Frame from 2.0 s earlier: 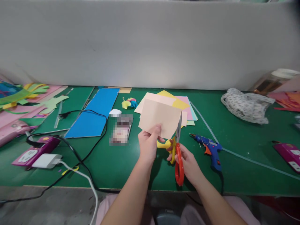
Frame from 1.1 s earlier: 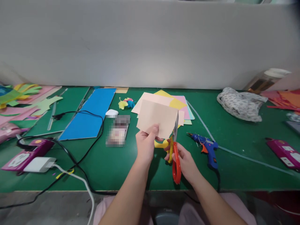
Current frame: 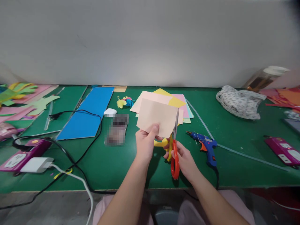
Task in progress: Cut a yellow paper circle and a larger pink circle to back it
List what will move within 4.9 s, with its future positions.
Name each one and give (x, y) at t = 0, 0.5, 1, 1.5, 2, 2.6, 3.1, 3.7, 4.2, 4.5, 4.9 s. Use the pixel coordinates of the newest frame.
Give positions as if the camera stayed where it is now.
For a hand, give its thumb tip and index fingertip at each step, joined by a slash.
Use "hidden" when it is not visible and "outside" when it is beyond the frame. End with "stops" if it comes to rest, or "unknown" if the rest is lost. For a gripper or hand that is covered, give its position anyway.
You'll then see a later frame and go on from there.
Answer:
red and yellow handled scissors: (173, 146) (173, 146) (173, 146) (173, 145) (172, 145) (182, 144) (184, 145) (185, 145) (187, 145) (186, 145) (184, 146)
pale pink paper piece: (157, 117) (157, 117) (156, 116) (154, 115) (151, 113) (155, 118) (159, 119) (160, 121) (163, 120) (160, 119) (153, 117)
left hand: (158, 124)/(158, 127) (158, 124)/(159, 129) (157, 123)/(157, 127) (154, 122)/(154, 126) (149, 120)/(150, 125) (164, 123)/(157, 116) (170, 124)/(162, 119) (170, 126)/(163, 122) (171, 128)/(167, 125) (170, 127)/(163, 123) (164, 127)/(155, 122)
right hand: (169, 148)/(166, 141) (169, 148)/(166, 141) (168, 148)/(165, 141) (168, 148)/(165, 142) (168, 149)/(165, 142) (179, 156)/(171, 137) (187, 159)/(173, 139) (186, 156)/(173, 141) (186, 149)/(174, 140) (186, 150)/(173, 141) (183, 150)/(173, 147)

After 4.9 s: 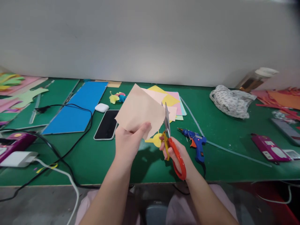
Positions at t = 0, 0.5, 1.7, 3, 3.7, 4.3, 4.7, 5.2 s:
red and yellow handled scissors: (170, 142) (168, 142) (166, 142) (171, 141) (170, 141) (169, 141) (164, 144) (168, 144)
pale pink paper piece: (140, 112) (137, 109) (139, 108) (151, 112) (149, 111) (146, 109) (140, 114) (149, 117)
left hand: (150, 122)/(143, 117) (144, 120)/(132, 110) (147, 121)/(140, 117) (154, 126)/(149, 126) (151, 124)/(146, 122) (146, 121)/(140, 119) (151, 122)/(149, 121) (160, 127)/(156, 127)
right hand: (167, 146)/(160, 143) (166, 146)/(159, 143) (157, 147)/(162, 142) (166, 144)/(165, 128) (165, 143)/(163, 130) (162, 144)/(162, 130) (156, 149)/(158, 134) (165, 151)/(162, 130)

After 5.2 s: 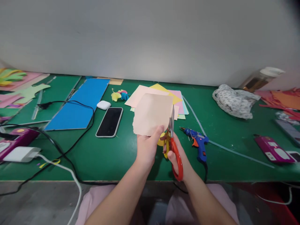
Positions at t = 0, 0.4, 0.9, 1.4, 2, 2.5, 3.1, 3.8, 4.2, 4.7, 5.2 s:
red and yellow handled scissors: (171, 142) (171, 143) (178, 142) (195, 139) (190, 139) (175, 144) (174, 147) (176, 147) stops
pale pink paper piece: (152, 115) (153, 115) (157, 118) (174, 129) (168, 139) (148, 115) (153, 120) (153, 120) (153, 119) (151, 117) (148, 113)
left hand: (163, 125)/(159, 125) (163, 125)/(159, 121) (146, 124)/(147, 112) (159, 125)/(160, 119) (168, 143)/(159, 152) (155, 120)/(154, 120) (164, 127)/(163, 132) (163, 128)/(164, 131) (162, 128)/(163, 131) (160, 127)/(159, 134) (157, 124)/(157, 125)
right hand: (168, 150)/(165, 128) (170, 151)/(164, 129) (172, 141)/(170, 131) (179, 138)/(181, 136) (179, 143)/(179, 139) (168, 151)/(167, 131) (167, 153)/(163, 135) (169, 150)/(165, 135) (170, 149)/(165, 135) (170, 149)/(165, 136) (172, 150)/(166, 137)

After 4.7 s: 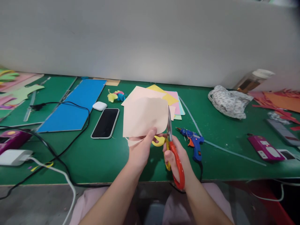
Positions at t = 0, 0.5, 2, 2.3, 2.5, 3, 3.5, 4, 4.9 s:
pale pink paper piece: (147, 117) (143, 114) (143, 116) (144, 117) (146, 119) (145, 117) (144, 115) (153, 118) (152, 114)
left hand: (155, 127)/(155, 135) (152, 125)/(152, 126) (152, 124)/(149, 120) (158, 127)/(152, 120) (160, 128)/(154, 122) (157, 129)/(150, 118) (151, 127)/(136, 109) (157, 131)/(141, 108) (151, 128)/(136, 105)
right hand: (164, 149)/(160, 137) (166, 150)/(161, 137) (162, 157)/(159, 139) (168, 162)/(159, 135) (170, 161)/(160, 134) (171, 160)/(159, 138) (169, 159)/(159, 141) (174, 156)/(162, 137) (174, 153)/(163, 137)

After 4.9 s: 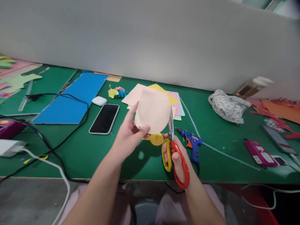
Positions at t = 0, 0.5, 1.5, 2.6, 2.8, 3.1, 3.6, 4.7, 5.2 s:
red and yellow handled scissors: (172, 147) (175, 146) (170, 147) (168, 148) (167, 148) (167, 148) (169, 147) (168, 148) (166, 148)
pale pink paper piece: (154, 112) (158, 115) (151, 116) (145, 114) (145, 117) (146, 118) (146, 119) (147, 118) (143, 118)
left hand: (152, 126)/(138, 103) (154, 130)/(146, 107) (154, 123)/(126, 104) (145, 120)/(117, 103) (150, 122)/(118, 102) (152, 126)/(120, 99) (152, 125)/(120, 99) (148, 123)/(120, 99) (143, 120)/(116, 100)
right hand: (174, 153)/(163, 136) (178, 151)/(165, 134) (170, 156)/(161, 135) (167, 158)/(158, 139) (166, 159)/(157, 138) (169, 159)/(158, 135) (169, 155)/(159, 137) (168, 153)/(159, 138) (166, 156)/(157, 138)

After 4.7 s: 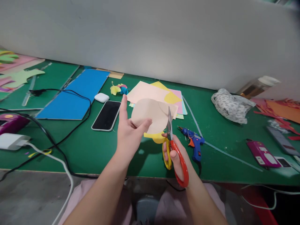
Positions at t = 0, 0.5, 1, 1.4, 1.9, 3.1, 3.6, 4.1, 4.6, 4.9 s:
red and yellow handled scissors: (171, 146) (169, 146) (170, 146) (168, 147) (169, 145) (168, 147) (171, 145) (177, 138) (179, 138) (171, 138)
pale pink paper piece: (150, 116) (146, 115) (148, 117) (144, 116) (148, 118) (144, 117) (141, 115) (132, 104) (152, 132) (139, 123)
yellow paper offcut: (148, 135) (148, 135) (148, 135) (148, 135) (148, 135) (148, 135) (148, 135) (148, 135) (153, 121) (149, 120)
left hand: (151, 120)/(124, 96) (146, 117)/(119, 97) (148, 118)/(122, 97) (142, 115)/(117, 97) (147, 118)/(126, 97) (142, 115)/(121, 95) (139, 113)/(119, 95) (131, 104)/(131, 101) (154, 122)/(153, 126) (139, 115)/(137, 120)
right hand: (172, 151)/(161, 136) (169, 154)/(160, 136) (170, 151)/(161, 138) (168, 154)/(158, 139) (170, 152)/(160, 136) (168, 153)/(159, 141) (172, 147)/(162, 138) (166, 138)/(170, 130) (169, 135)/(173, 129) (166, 138)/(168, 131)

